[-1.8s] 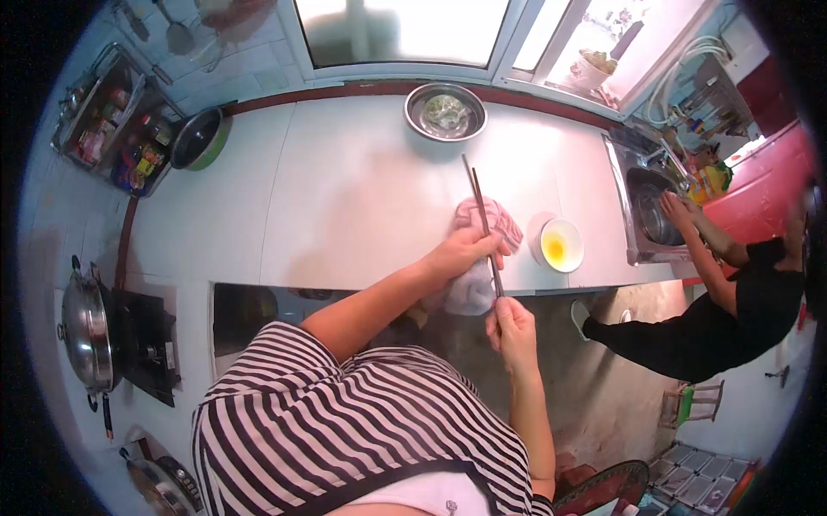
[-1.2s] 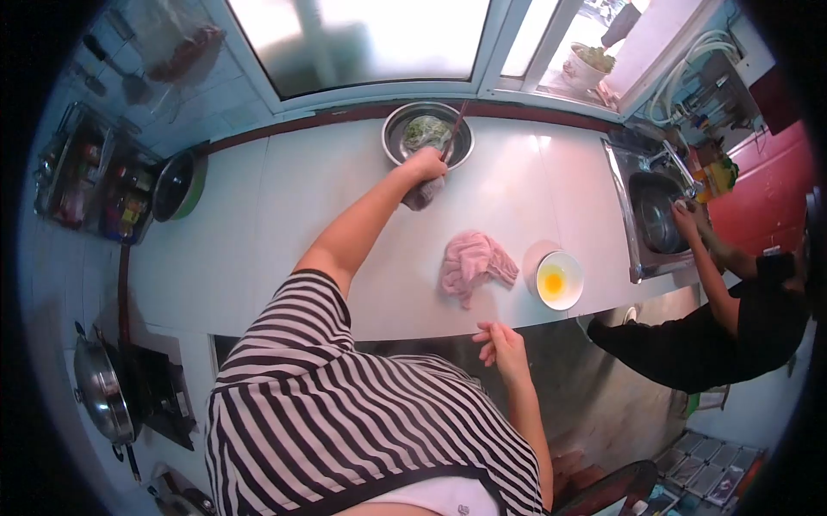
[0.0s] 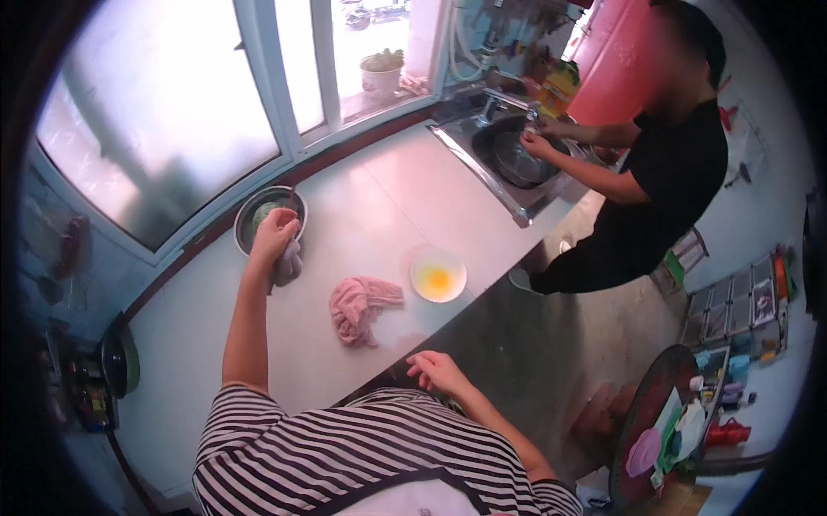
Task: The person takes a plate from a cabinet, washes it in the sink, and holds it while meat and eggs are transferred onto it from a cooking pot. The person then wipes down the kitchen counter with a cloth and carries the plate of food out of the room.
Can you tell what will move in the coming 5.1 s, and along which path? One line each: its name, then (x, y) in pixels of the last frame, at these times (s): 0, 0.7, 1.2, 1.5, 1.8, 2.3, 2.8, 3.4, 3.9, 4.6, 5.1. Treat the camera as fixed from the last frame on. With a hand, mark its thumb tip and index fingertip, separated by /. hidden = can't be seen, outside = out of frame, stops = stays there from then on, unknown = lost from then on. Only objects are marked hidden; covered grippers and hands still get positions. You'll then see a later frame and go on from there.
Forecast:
pair of dark wooden chopsticks: (292, 206) (288, 225) stops
grey-blue cloth: (287, 263) (574, 355) (596, 369) (582, 374) (521, 363) (344, 312) (376, 293) (423, 315) (311, 347) (289, 340) (328, 308)
white bowl with yellow liquid: (438, 276) (438, 276) (438, 276) (438, 276) (438, 276) (438, 276) (429, 257) (426, 250) (400, 226) (360, 193) (360, 193)
left hand: (295, 222)/(294, 216) (589, 384)/(603, 358) (587, 383)/(605, 359) (573, 386)/(591, 363) (516, 381)/(524, 353) (337, 325)/(338, 308) (363, 302)/(370, 289) (415, 326)/(417, 312) (301, 335)/(306, 342) (277, 330)/(277, 332) (316, 295)/(315, 299)
right hand: (419, 357)/(410, 361) (593, 358)/(581, 349) (600, 370)/(593, 361) (579, 372)/(574, 363) (528, 359)/(514, 357) (447, 299)/(439, 295) (438, 279)/(434, 274) (450, 296)/(441, 302) (415, 240)/(411, 237) (366, 310)/(354, 294) (360, 338)/(347, 320)

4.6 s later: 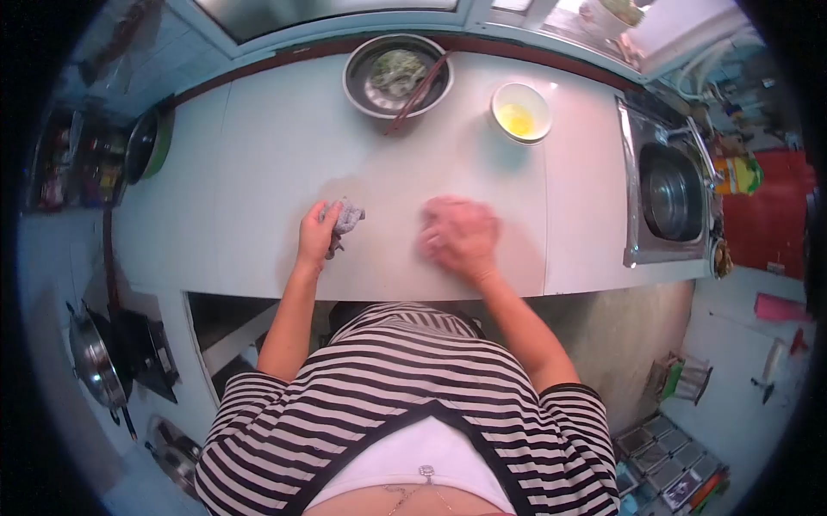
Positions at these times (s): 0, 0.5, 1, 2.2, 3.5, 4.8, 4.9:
grey-blue cloth: (344, 222) (410, 218) (516, 236) (520, 229) (333, 375) (590, 353) (586, 361)
pink cloth: (452, 230) (443, 244) (603, 186) (613, 103) (355, 283) (665, 283) (670, 271)
left hand: (337, 205)/(335, 203) (408, 197)/(402, 196) (518, 222)/(512, 227) (519, 221)/(508, 220) (312, 365)/(323, 359) (595, 338)/(598, 335) (592, 345)/(594, 342)
right hand: (448, 244)/(447, 221) (422, 266)/(421, 243) (610, 193)/(617, 178) (607, 93)/(611, 95) (352, 320)/(342, 307) (680, 313)/(683, 305) (686, 303)/(689, 292)

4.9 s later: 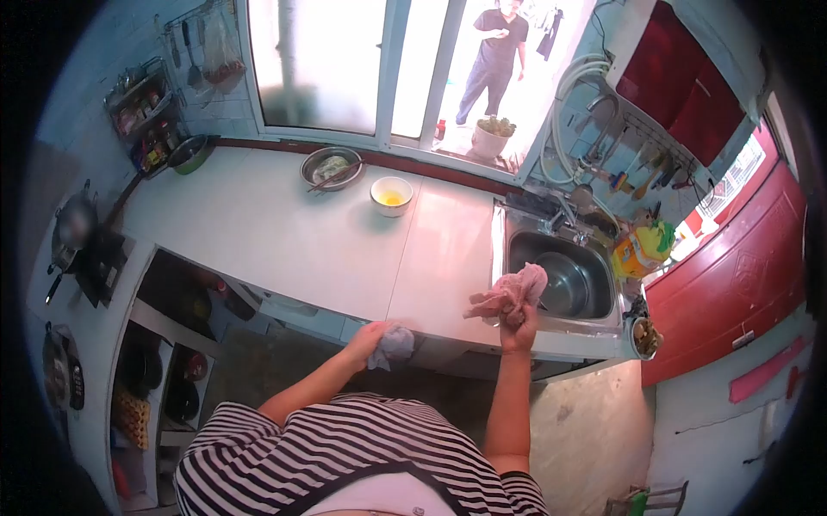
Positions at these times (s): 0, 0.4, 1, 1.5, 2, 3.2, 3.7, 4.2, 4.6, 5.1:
grey-blue cloth: (393, 346) (314, 335) (245, 310) (193, 324) (176, 328) (155, 308) (121, 370) (110, 439) (109, 447) (96, 431)
pink cloth: (510, 293) (465, 306) (392, 291) (313, 266) (315, 239) (213, 179) (129, 299) (110, 382) (102, 346) (85, 315)
left hand: (392, 320)/(401, 328) (305, 316)/(315, 320) (237, 293)/(245, 296) (183, 315)/(190, 314) (167, 322)/(172, 320) (150, 308)/(151, 309) (118, 371)/(117, 368) (108, 442)/(106, 439) (106, 449)/(106, 448) (93, 433)/(95, 432)
right hand: (523, 305)/(522, 291) (442, 307)/(465, 294) (363, 292)/(381, 279) (285, 274)/(293, 256) (286, 244)/(296, 226) (195, 183)/(198, 172) (119, 312)/(114, 299) (104, 389)/(98, 385) (94, 362)/(90, 350) (73, 324)/(73, 315)

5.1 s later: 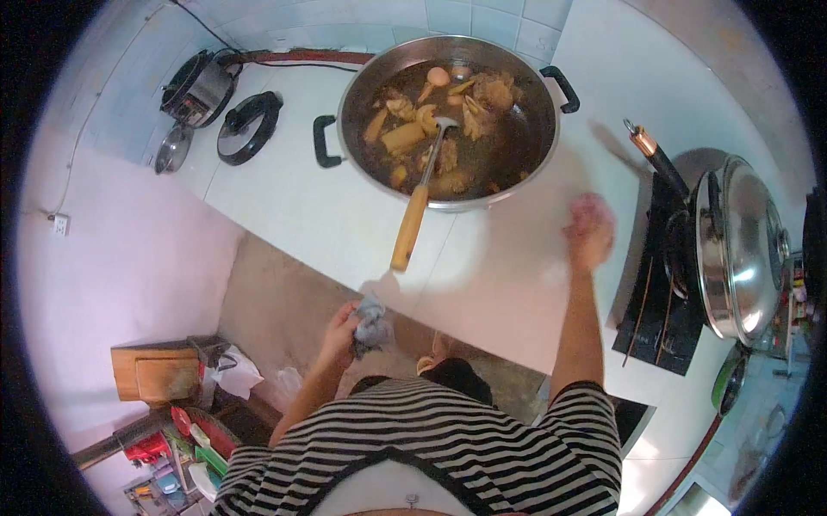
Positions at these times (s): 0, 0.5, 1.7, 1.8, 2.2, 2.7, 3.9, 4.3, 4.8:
grey-blue cloth: (371, 325) (368, 304) (265, 252) (266, 253) (260, 249) (259, 237) (310, 252) (343, 261) (329, 257)
pink cloth: (589, 223) hidden (403, 257) stops
metal ladle with wooden handle: (423, 188) (423, 188) (420, 141) (417, 124) (441, 88) (439, 97) (460, 114) (450, 159) (483, 104)
left hand: (360, 311)/(366, 305) (363, 294)/(368, 284) (262, 245)/(271, 236) (263, 245)/(272, 236) (256, 244)/(264, 233) (255, 229)/(263, 221) (307, 245)/(318, 236) (338, 252)/(346, 241) (322, 248)/(331, 236)
right hand: (581, 217)/(595, 209) (515, 161)/(528, 141) (406, 233)/(416, 189) (405, 217)/(412, 170) (429, 133)/(440, 120) (434, 145)/(446, 124) (469, 204)/(468, 159) (469, 240)/(461, 197) (502, 187)/(496, 140)

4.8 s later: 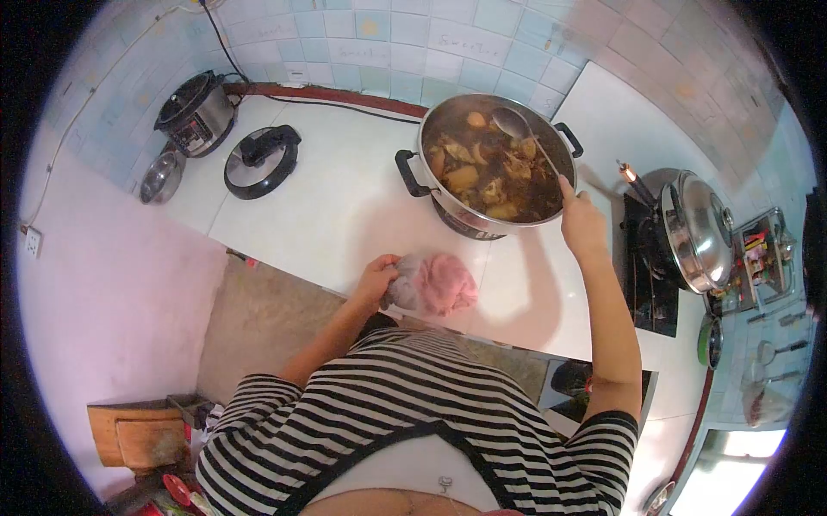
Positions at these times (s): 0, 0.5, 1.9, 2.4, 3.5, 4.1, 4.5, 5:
grey-blue cloth: (406, 283) (381, 266) (363, 259) (412, 296) outside outside outside outside
metal ladle with wooden handle: (543, 154) (522, 167) (521, 168) (524, 192) hidden hidden hidden hidden
left hand: (399, 274)/(405, 263) (378, 257)/(387, 247) (360, 252)/(373, 244) (416, 281)/(432, 273) outside outside outside outside
right hand: (573, 208)/(566, 178) (553, 218)/(545, 190) (532, 217)/(529, 191) (516, 376)/(537, 367) outside outside outside outside

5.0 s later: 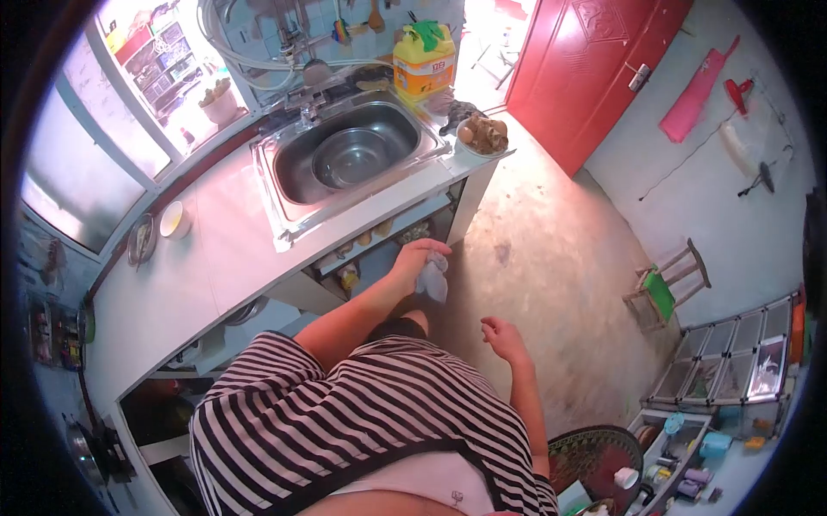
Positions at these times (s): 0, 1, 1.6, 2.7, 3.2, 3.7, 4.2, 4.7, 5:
grey-blue cloth: (433, 276) (474, 175) (537, 110) (497, 37) (470, 28) (433, 22) (380, 28) (335, 55) (319, 64)
white plate of meat and eggs: (482, 135) (483, 134) (539, 82) (500, 21) (468, 13) (430, 10) (374, 19) (326, 46) (309, 55)
left hand: (434, 257)/(447, 251) (465, 158)/(463, 160) (527, 98)/(527, 101) (490, 30)/(491, 32) (462, 22)/(462, 25) (425, 17)/(425, 21) (372, 25)/(373, 29) (327, 54)/(328, 55) (310, 64)/(312, 65)
right hand: (484, 326)/(484, 320) (505, 137)/(502, 141) (552, 87)/(549, 90) (511, 25)/(510, 28) (477, 14)/(477, 17) (438, 10)/(438, 12) (382, 18)/(382, 21) (331, 44)/(331, 47) (314, 52)/(314, 55)

